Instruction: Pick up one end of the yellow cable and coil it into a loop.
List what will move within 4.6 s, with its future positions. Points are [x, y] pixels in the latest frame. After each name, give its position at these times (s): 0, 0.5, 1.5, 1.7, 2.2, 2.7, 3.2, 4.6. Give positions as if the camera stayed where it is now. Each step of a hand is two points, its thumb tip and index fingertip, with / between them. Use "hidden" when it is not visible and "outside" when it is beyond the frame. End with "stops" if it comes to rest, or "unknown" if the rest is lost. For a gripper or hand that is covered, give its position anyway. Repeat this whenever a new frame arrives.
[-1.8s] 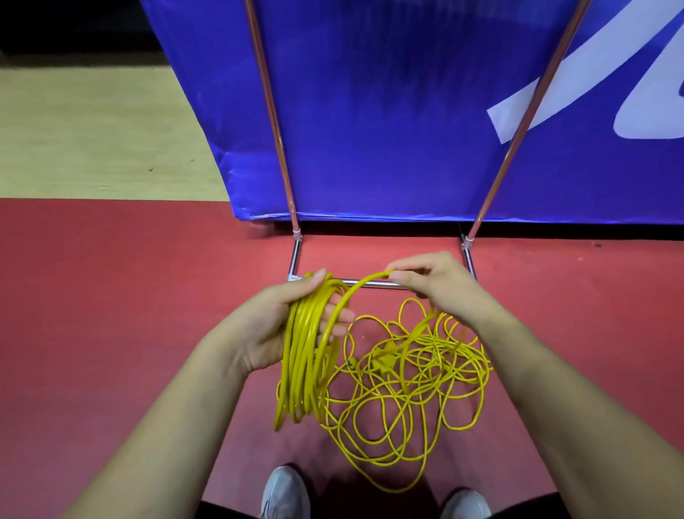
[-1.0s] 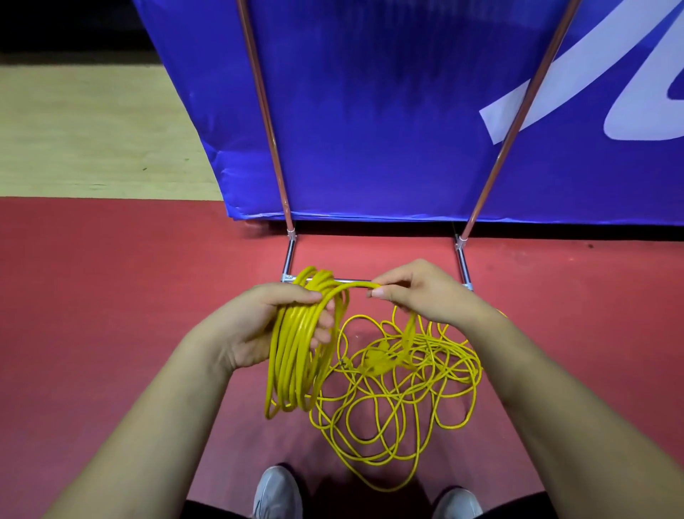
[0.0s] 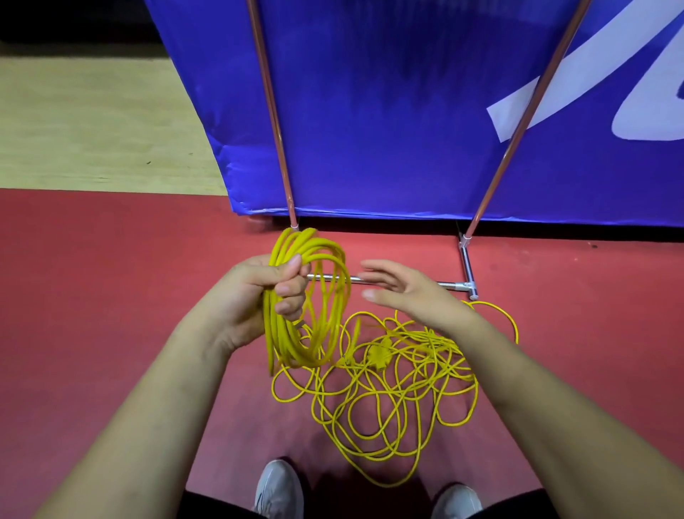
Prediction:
yellow extension cable: [310, 337] [300, 333] [312, 327] [325, 340] [318, 341] [303, 335] [320, 348] [296, 313]
left hand: [309, 265]/[308, 273] [294, 259]/[296, 265] [341, 279]/[344, 284] [347, 276]/[349, 288] [344, 285]/[348, 300] [322, 274]/[322, 283] [343, 290]/[359, 304] [323, 273]/[324, 275]
right hand: [367, 300]/[360, 273] [385, 298]/[387, 309] [357, 336]/[353, 342] [383, 268]/[381, 264] [387, 281]/[390, 286] [394, 297]/[391, 302] [349, 292]/[345, 274] [357, 343]/[358, 351]

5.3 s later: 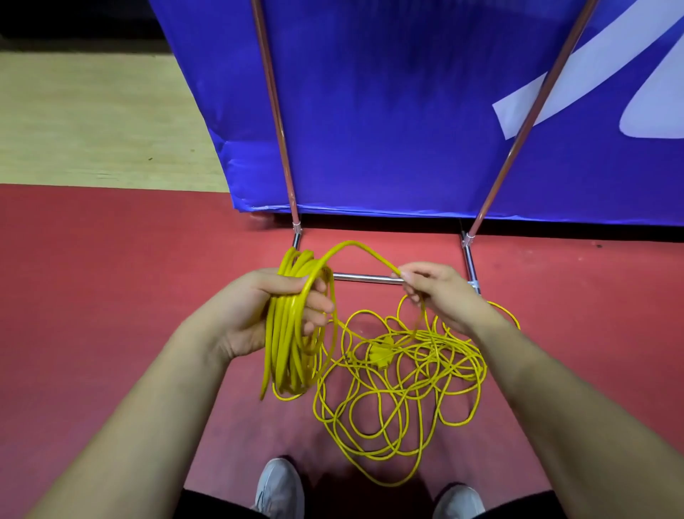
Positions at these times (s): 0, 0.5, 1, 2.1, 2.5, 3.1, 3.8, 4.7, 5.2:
yellow extension cable: [294, 337] [308, 346] [305, 346] [314, 330] [287, 296] [335, 352] [315, 352] stops
left hand: [325, 283]/[329, 292] [338, 290]/[349, 303] [328, 294]/[339, 298] [293, 226]/[310, 249] [259, 211]/[272, 225] [327, 271]/[335, 286] [341, 288]/[348, 308] [342, 292]/[351, 307] [345, 300]/[351, 311]
right hand: [401, 278]/[393, 279] [345, 285]/[343, 283] [393, 276]/[387, 272] [374, 302]/[382, 310] [369, 328]/[375, 325] [364, 257]/[362, 261] [357, 290]/[348, 286] [360, 282]/[352, 278] [386, 290]/[390, 286]

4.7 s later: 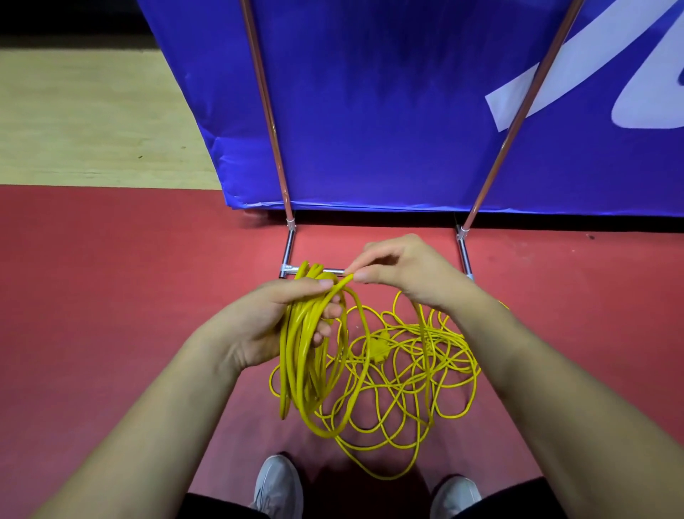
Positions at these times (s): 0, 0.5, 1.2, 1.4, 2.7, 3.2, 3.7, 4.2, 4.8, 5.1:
yellow extension cable: [307, 348] [306, 348] [296, 284] [285, 285] [313, 322] [314, 329] [301, 331] [318, 345] [282, 293] [273, 308]
left hand: [334, 286]/[344, 301] [338, 295]/[345, 306] [284, 212]/[294, 211] [293, 228]/[298, 223] [328, 265]/[343, 274] [326, 264]/[331, 271] [322, 274]/[331, 287] [340, 274]/[336, 292] [261, 213]/[277, 229] [275, 229]/[288, 244]
right hand: [353, 277]/[345, 273] [380, 284]/[385, 280] [394, 327]/[402, 330] [370, 324]/[375, 326] [376, 257]/[377, 261] [363, 300]/[368, 301] [370, 261]/[363, 267] [356, 271]/[363, 276] [388, 298]/[395, 304] [360, 337]/[366, 341]

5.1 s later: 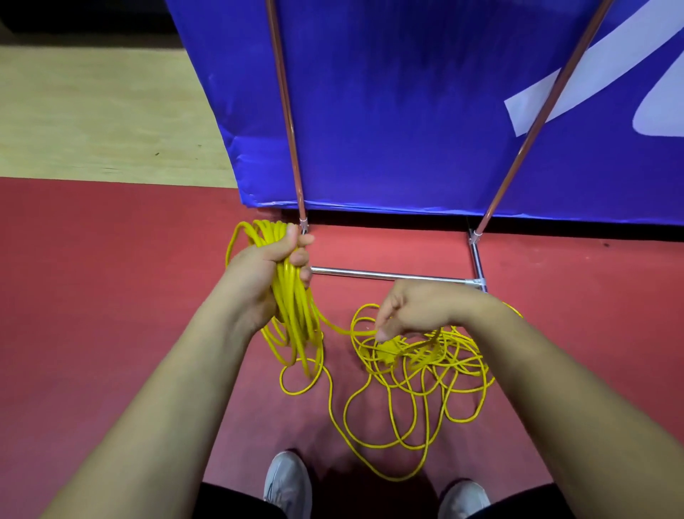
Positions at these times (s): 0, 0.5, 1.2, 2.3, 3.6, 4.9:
yellow extension cable: [296, 305] [339, 328] [322, 336] [339, 332] [311, 312] [339, 310]
left hand: [301, 227]/[313, 243] [361, 260]/[363, 263] [357, 294]/[364, 299] [355, 277]/[353, 278] [308, 196]/[326, 209] [375, 289]/[379, 293]
right hand: [379, 337]/[384, 341] [391, 271]/[404, 286] [368, 280]/[370, 293] [366, 287]/[377, 294] [464, 187]/[465, 199] [383, 279]/[386, 283]

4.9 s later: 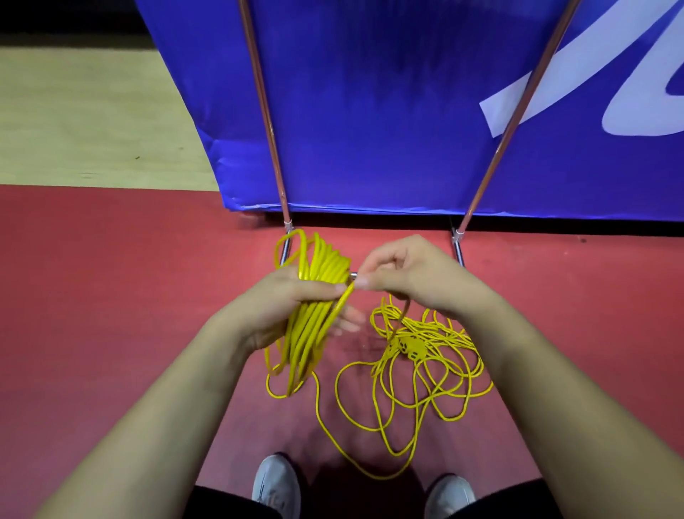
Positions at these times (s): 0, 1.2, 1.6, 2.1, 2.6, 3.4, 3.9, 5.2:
yellow extension cable: [312, 316] [291, 343] [297, 327] [291, 331] [299, 344] [248, 296] [233, 299] [287, 304]
left hand: [347, 293]/[352, 297] [332, 295]/[335, 310] [318, 260]/[316, 276] [274, 254]/[328, 283] [322, 276]/[334, 291] [236, 240]/[249, 234] [215, 209]/[235, 215] [309, 259]/[316, 257]
right hand: [355, 284]/[358, 288] [346, 288]/[354, 307] [379, 294]/[381, 303] [382, 255]/[369, 259] [344, 269]/[338, 271] [375, 265]/[372, 271] [408, 218]/[410, 226] [389, 333]/[387, 342]

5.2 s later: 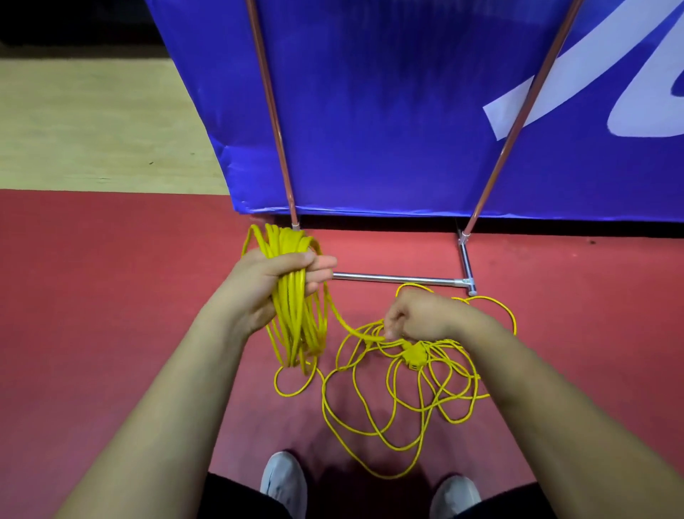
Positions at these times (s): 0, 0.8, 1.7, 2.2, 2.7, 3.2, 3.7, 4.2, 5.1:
yellow extension cable: [294, 302] [295, 324] [288, 336] [305, 341] [312, 314] [271, 306] [272, 292] [281, 307] [296, 327]
left hand: [315, 259]/[321, 257] [315, 288]/[335, 288] [313, 293]/[322, 292] [321, 293]/[331, 297] [289, 246]/[322, 251] [264, 256]/[289, 242] [281, 244]/[288, 244] [308, 271]/[314, 268] [301, 292]/[322, 285]
right hand: [392, 332]/[390, 339] [375, 271]/[374, 278] [382, 253]/[367, 242] [341, 283]/[341, 264] [389, 321]/[379, 319] [363, 257]/[362, 261] [384, 247]/[374, 257] [388, 322]/[389, 331] [374, 265]/[370, 276]

